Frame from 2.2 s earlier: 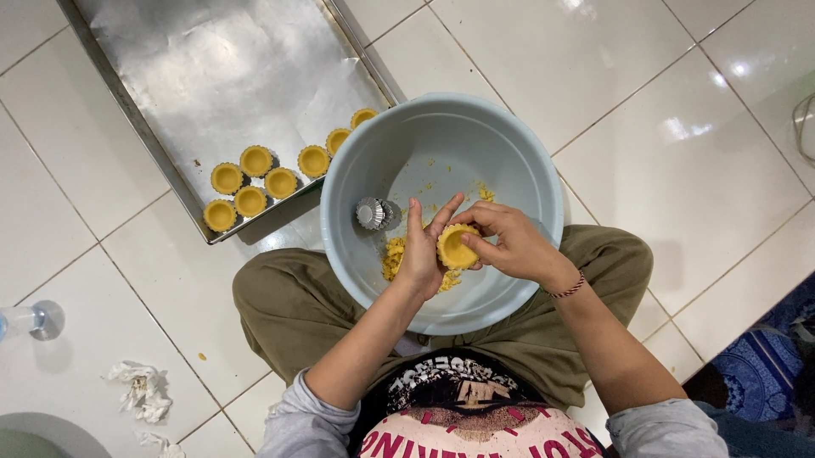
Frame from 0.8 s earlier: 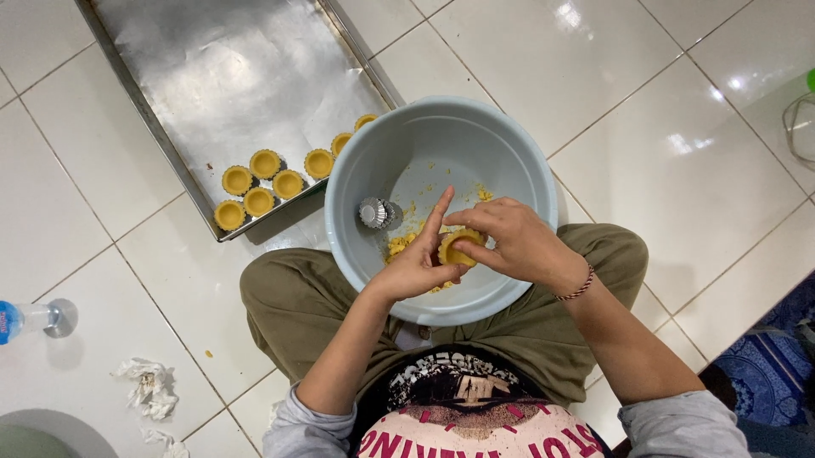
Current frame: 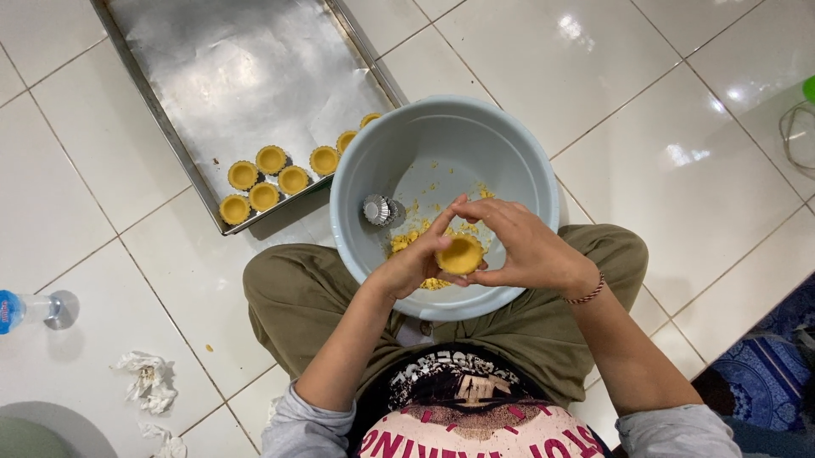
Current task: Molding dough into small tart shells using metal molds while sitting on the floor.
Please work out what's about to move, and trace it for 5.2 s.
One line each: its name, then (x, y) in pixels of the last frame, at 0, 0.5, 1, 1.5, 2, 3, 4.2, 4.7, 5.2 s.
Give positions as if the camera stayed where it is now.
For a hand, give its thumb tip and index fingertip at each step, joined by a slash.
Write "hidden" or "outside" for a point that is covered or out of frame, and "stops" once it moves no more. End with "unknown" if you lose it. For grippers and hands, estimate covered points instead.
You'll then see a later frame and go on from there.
fluted metal tart mold lined with yellow dough: (458, 253) (448, 233) (452, 203) (376, 158) (297, 147) stops
lump of yellow dough: hidden hidden hidden hidden hidden hidden (467, 251) (456, 252) (466, 290)
pale blue plastic basin: (444, 209) (444, 209) (444, 209) (532, 278) (507, 243) (448, 207) stops
left hand: (454, 235)/(463, 196) (413, 204)/(461, 202) (424, 204)/(430, 185) (416, 220)/(418, 208) (416, 227)/(394, 180) (345, 210)/(334, 170) (466, 239)/(468, 204) (373, 220)/(377, 199) (371, 219)/(375, 191)
right hand: (472, 278)/(454, 206) (456, 224)/(451, 184) (447, 225)/(437, 180) (383, 181)/(371, 144) (462, 225)/(462, 221) (442, 294)/(459, 292) (474, 216)/(448, 226) (449, 265)/(443, 240) (463, 298)/(465, 289)

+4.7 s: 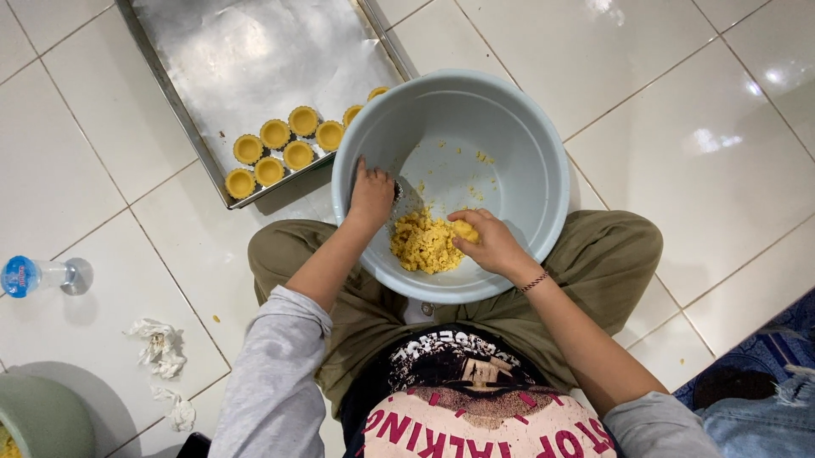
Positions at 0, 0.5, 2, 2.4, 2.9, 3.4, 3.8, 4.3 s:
fluted metal tart mold: (388, 191) (390, 190) (429, 207) (440, 209) (446, 214) (456, 218) (458, 222) (463, 228)
lump of yellow dough: (463, 232) (471, 270) (440, 210) (446, 212) (450, 214) (457, 216) (459, 218) (465, 232)
left hand: (380, 196)/(384, 174) (377, 195)/(383, 166) (430, 198)/(434, 194) (426, 201)/(442, 196) (422, 206)/(442, 195) (444, 224)/(451, 196) (452, 223)/(455, 192) (446, 248)/(457, 203)
right hand: (455, 245)/(450, 219) (468, 278)/(471, 269) (432, 209)/(434, 179) (459, 190)/(440, 205) (443, 206)/(441, 209) (449, 219)/(455, 227) (459, 223)/(454, 219) (470, 237)/(464, 215)

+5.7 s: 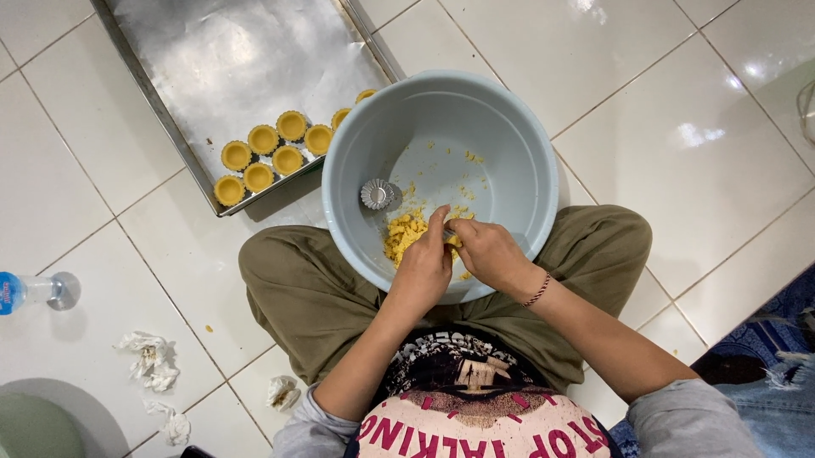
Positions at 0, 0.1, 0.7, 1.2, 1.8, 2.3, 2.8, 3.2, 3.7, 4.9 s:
fluted metal tart mold: (453, 238) (455, 241) (454, 239) (451, 230) (454, 236) (455, 241) (448, 222) (446, 227) (456, 225) (446, 229)
lump of yellow dough: (453, 240) (455, 245) (453, 242) (452, 229) (454, 235) (455, 243) (450, 222) (446, 225) (456, 222) (447, 228)
left hand: (443, 249)/(444, 206) (443, 254)/(448, 208) (441, 249)/(448, 204) (442, 244)/(451, 204) (438, 245)/(448, 196) (445, 243)/(462, 190) (446, 226)/(448, 201) (439, 227)/(447, 210) (445, 232)/(446, 190) (444, 237)/(444, 213)
right hand: (461, 243)/(454, 228) (466, 252)/(453, 237) (461, 247)/(450, 231) (462, 231)/(448, 213) (460, 238)/(454, 225) (464, 243)/(464, 242) (457, 220)/(456, 204) (457, 223)/(459, 212) (453, 220)/(457, 212) (465, 229)/(451, 213)

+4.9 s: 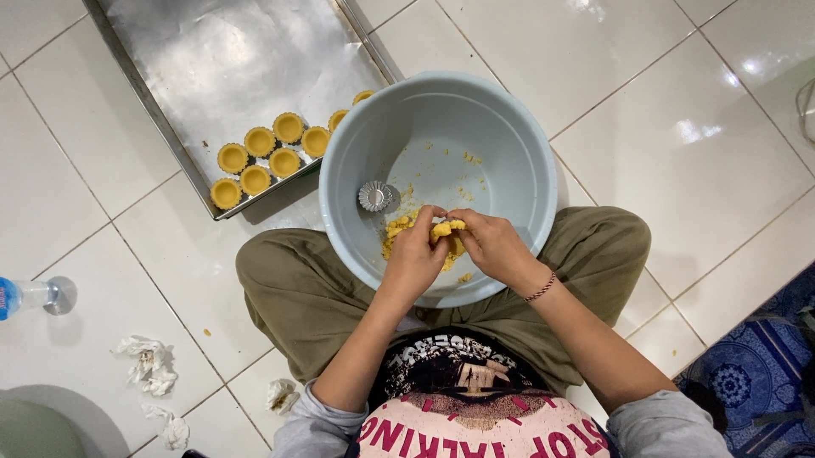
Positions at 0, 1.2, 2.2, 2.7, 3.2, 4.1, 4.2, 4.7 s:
fluted metal tart mold: (446, 232) (444, 208) (453, 231) (452, 227) (450, 224) (452, 231) (442, 235) (446, 238)
lump of yellow dough: (447, 230) (444, 206) (453, 231) (452, 225) (450, 223) (452, 230) (442, 235) (447, 238)
left hand: (444, 240)/(443, 216) (433, 208)/(431, 181) (443, 237)/(457, 182) (436, 235)/(445, 208) (442, 229)/(447, 195) (440, 234)/(450, 219) (442, 234)/(446, 219) (443, 239)/(453, 222)
right hand: (465, 232)/(450, 216) (449, 199)/(452, 182) (458, 231)/(459, 221) (457, 226)/(453, 207) (455, 218)/(457, 203) (431, 269)/(420, 226) (472, 222)/(466, 181) (462, 245)/(456, 195)

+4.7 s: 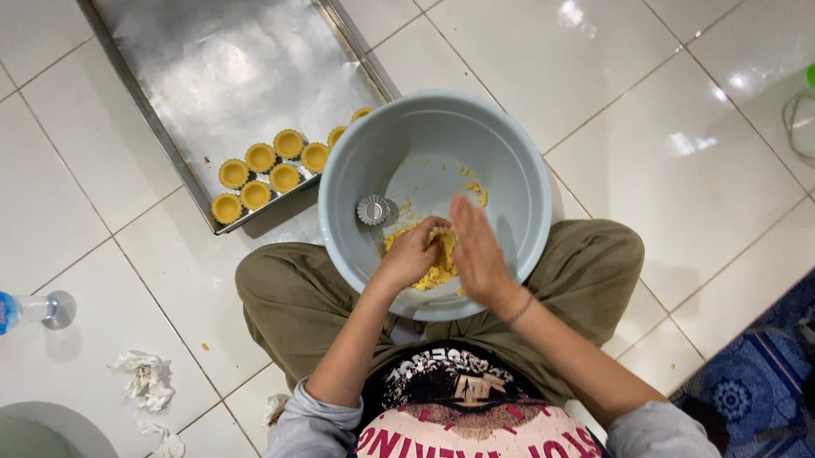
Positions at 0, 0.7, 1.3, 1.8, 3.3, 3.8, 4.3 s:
fluted metal tart mold: (442, 246) (445, 245) (447, 238) (446, 240) (456, 241) (458, 250) (461, 250)
lump of yellow dough: (443, 246) (448, 245) (450, 233) (446, 240) (456, 241) (458, 250) (461, 250)
left hand: (439, 247)/(449, 230) (440, 251)/(448, 231) (442, 248)/(451, 229) (445, 242)/(449, 224) (454, 249)/(449, 202) (447, 251)/(450, 207) (455, 251)/(452, 201)
right hand: (457, 252)/(450, 203) (455, 253)/(449, 204) (423, 287)/(413, 243) (475, 222)/(481, 187) (452, 234)/(452, 221) (454, 246)/(454, 230) (459, 243)/(457, 232)

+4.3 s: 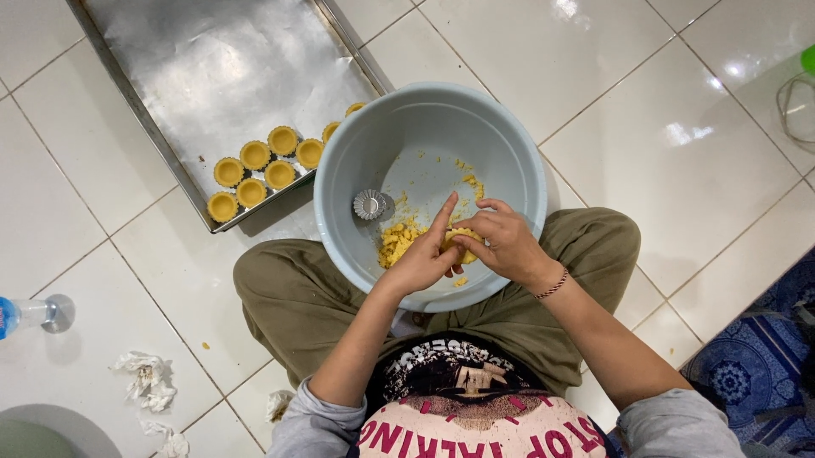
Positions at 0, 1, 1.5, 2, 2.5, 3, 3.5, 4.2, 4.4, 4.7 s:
fluted metal tart mold: (461, 246) (449, 245) (445, 238) (447, 243) (450, 235) (452, 239) (454, 241) (451, 242) (453, 247) (458, 246)
lump of yellow dough: (461, 246) (449, 245) (445, 238) (447, 237) (450, 235) (452, 238) (455, 240) (451, 241) (453, 247) (458, 246)
left hand: (455, 246)/(452, 196) (443, 239)/(455, 219) (450, 242)/(456, 223) (443, 244)/(449, 196) (448, 236)/(454, 213) (440, 255)/(455, 243) (448, 248)/(463, 229) (444, 248)/(451, 203) (443, 252)/(454, 204) (449, 251)/(454, 202)
right hand: (459, 238)/(457, 227) (480, 224)/(477, 181) (425, 318)/(405, 271) (448, 270)/(438, 217) (451, 225)/(462, 179) (436, 270)/(420, 226) (426, 314)/(404, 273) (452, 236)/(453, 229) stops

